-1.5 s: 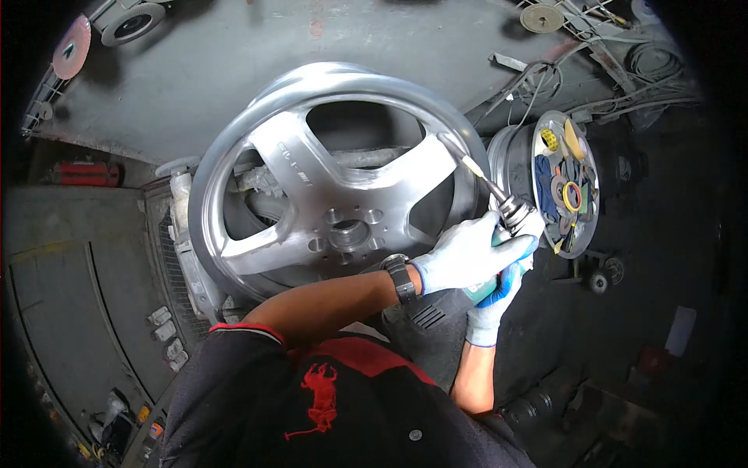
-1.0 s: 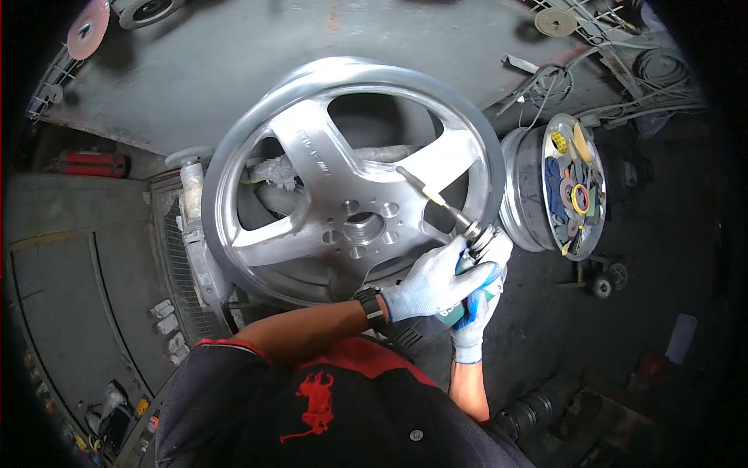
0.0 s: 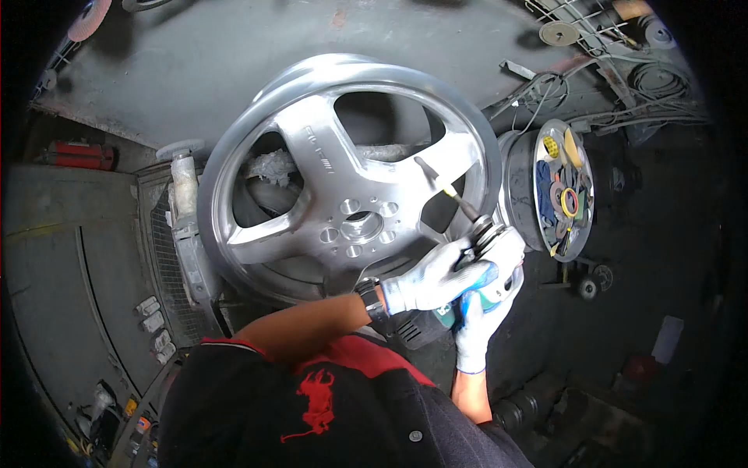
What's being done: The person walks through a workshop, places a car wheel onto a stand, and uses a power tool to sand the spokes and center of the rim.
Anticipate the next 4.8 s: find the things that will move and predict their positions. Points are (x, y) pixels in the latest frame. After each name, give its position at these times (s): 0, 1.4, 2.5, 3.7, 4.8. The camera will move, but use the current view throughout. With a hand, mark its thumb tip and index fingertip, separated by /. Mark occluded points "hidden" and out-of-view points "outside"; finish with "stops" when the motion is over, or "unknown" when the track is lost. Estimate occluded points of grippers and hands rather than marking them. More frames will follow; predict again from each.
green and silver angle grinder with sanding bit: (470, 288) (481, 280) (487, 275) (434, 344) (418, 398)
left hand: (484, 268)/(488, 252) (500, 254)/(497, 240) (506, 247)/(515, 230) (425, 327)/(423, 311) (439, 386)/(441, 377)
right hand: (468, 291)/(511, 255) (484, 278)/(516, 243) (487, 271)/(527, 243) (428, 369)/(463, 322) (411, 401)/(441, 377)

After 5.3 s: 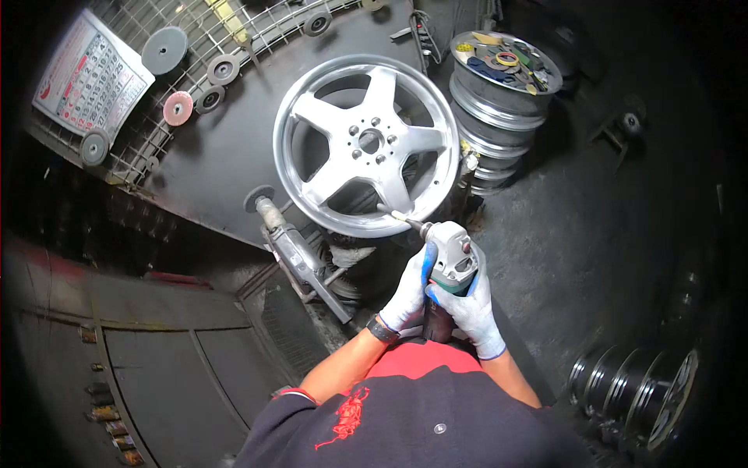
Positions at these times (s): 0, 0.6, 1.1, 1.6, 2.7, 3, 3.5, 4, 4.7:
green and silver angle grinder with sanding bit: (450, 274) (399, 295) (414, 281) (537, 200) (554, 174) (556, 173) (572, 206) (537, 261) (511, 301)
left hand: (427, 239)/(449, 235) (352, 272)/(384, 253) (364, 261)/(397, 243) (410, 182)/(392, 167) (399, 90)/(380, 86) (396, 89)/(378, 90) (453, 161)/(445, 158) (394, 390)/(399, 391) (411, 392)/(415, 389)
right hand: (431, 287)/(461, 239) (393, 327)/(418, 262) (409, 307)/(430, 244) (535, 192)/(547, 181) (558, 152)/(558, 145) (558, 155)/(556, 150) (578, 187)/(572, 181) (544, 239)/(534, 234) (512, 280)/(508, 265)

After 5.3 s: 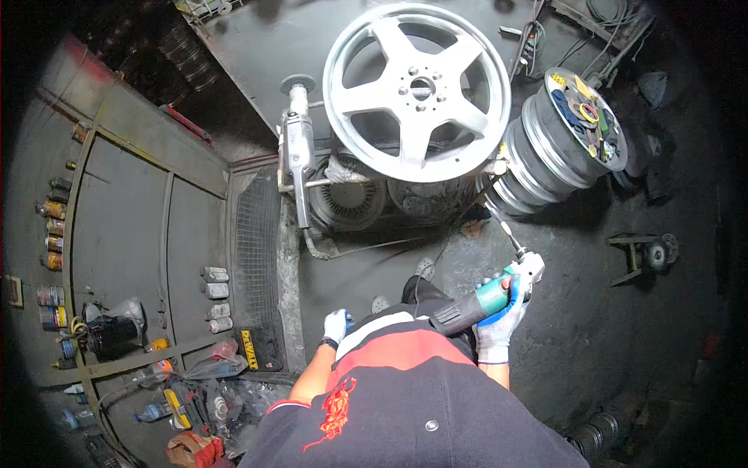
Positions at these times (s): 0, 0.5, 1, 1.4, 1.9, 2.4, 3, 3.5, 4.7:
green and silver angle grinder with sanding bit: (494, 295) (527, 210) (536, 140) (504, 105) (475, 84) (504, 81) (497, 92) (491, 94) (487, 65)
left hand: (340, 306)/(346, 312) (418, 230)/(413, 234) (528, 181)/(515, 158) (483, 93)/(489, 91) (486, 63)/(493, 73) (514, 53)/(514, 71) (507, 70)/(507, 80) (499, 75)/(499, 81) (488, 42)/(502, 56)
right hand: (518, 275)/(513, 269) (542, 189)/(536, 184) (548, 130)/(538, 113) (511, 92)/(529, 89) (481, 67)/(499, 72) (520, 68)/(516, 70) (508, 77)/(505, 78) (495, 78)/(508, 84) (483, 55)/(512, 56)

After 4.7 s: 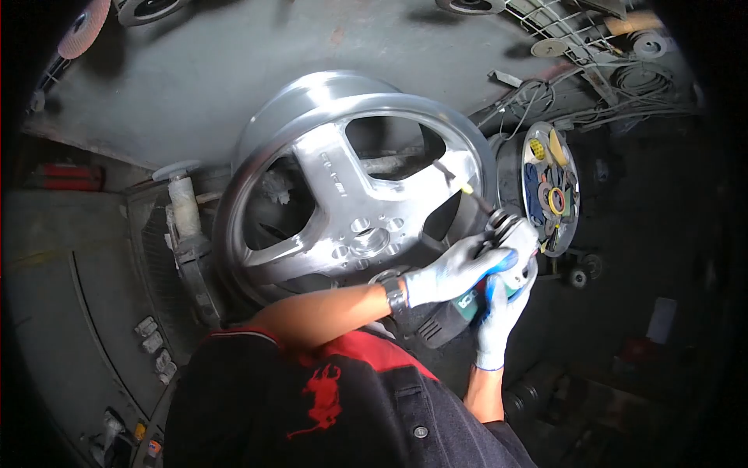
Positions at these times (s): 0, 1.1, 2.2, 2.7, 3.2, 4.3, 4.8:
green and silver angle grinder with sanding bit: (485, 282) (477, 282) (522, 251) (521, 252) (516, 255) (505, 266) (491, 276)
left hand: (508, 254)/(511, 250) (491, 257)/(500, 239) (542, 206)/(538, 204) (544, 204)/(538, 204) (534, 221)/(530, 210) (517, 237)/(518, 221) (496, 252)/(501, 232)
right hand: (489, 277)/(523, 245) (472, 281)/(511, 242) (540, 227)/(543, 204) (536, 230)/(538, 208) (532, 242)/(536, 215) (505, 265)/(530, 228) (480, 281)/(520, 239)

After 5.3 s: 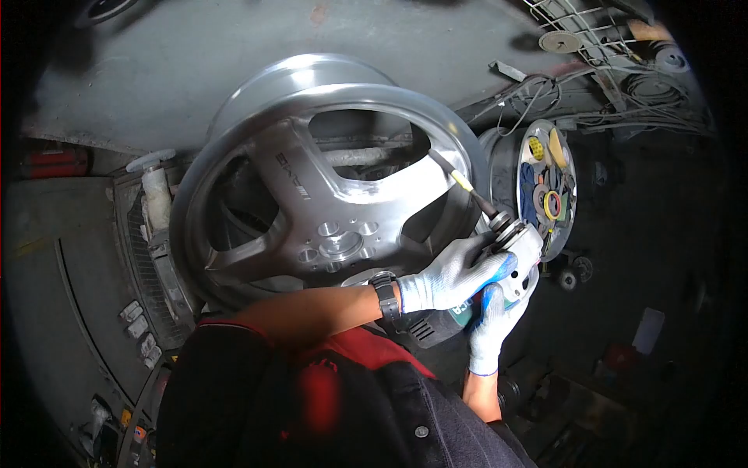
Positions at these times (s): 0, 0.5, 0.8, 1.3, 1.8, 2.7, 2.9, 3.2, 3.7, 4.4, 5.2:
green and silver angle grinder with sanding bit: (485, 289) (474, 291) (461, 299) (475, 289) (441, 309) (436, 309) (461, 297) (462, 290) (424, 308) (443, 306) (467, 289)
left hand: (504, 261)/(508, 248) (492, 266)/(499, 248) (472, 278)/(485, 250) (492, 260)/(498, 251) (454, 286)/(468, 263) (454, 287)/(461, 267) (487, 272)/(483, 256) (487, 265)/(478, 255) (440, 279)/(437, 266) (459, 282)/(467, 270) (495, 264)/(485, 257)
right hand: (482, 288)/(522, 254) (470, 292)/(515, 254) (450, 300)/(501, 260) (467, 287)/(515, 254) (437, 308)/(477, 263) (437, 306)/(469, 266) (476, 293)/(488, 257) (486, 284)/(483, 256) (439, 304)/(448, 261) (439, 305)/(488, 272) (483, 284)/(499, 253)

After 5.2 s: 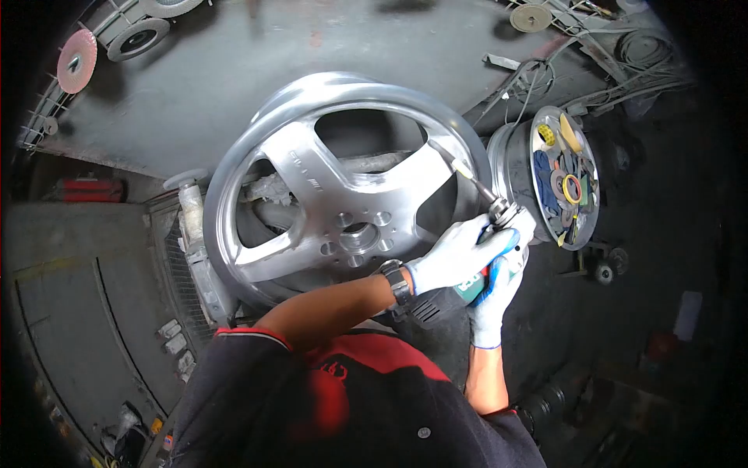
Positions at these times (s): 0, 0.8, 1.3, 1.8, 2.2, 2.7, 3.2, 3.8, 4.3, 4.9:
green and silver angle grinder with sanding bit: (482, 268) (496, 261) (504, 251) (507, 255) (518, 233) (512, 233) (510, 244) (511, 243) (497, 253) (484, 262)
left hand: (503, 236)/(497, 234) (517, 216)/(518, 217) (516, 202)/(523, 202) (522, 202)/(525, 205) (526, 177)/(533, 183) (520, 176)/(529, 181) (522, 185)/(527, 188) (521, 188)/(525, 194) (508, 204)/(511, 200) (487, 227)/(494, 215)
right hand: (495, 258)/(512, 231) (506, 247)/(526, 216) (512, 235)/(534, 202) (517, 228)/(539, 201) (525, 205)/(541, 177) (519, 214)/(542, 182) (521, 218)/(538, 190) (521, 219)/(536, 194) (507, 239)/(525, 203) (480, 258)/(511, 213)

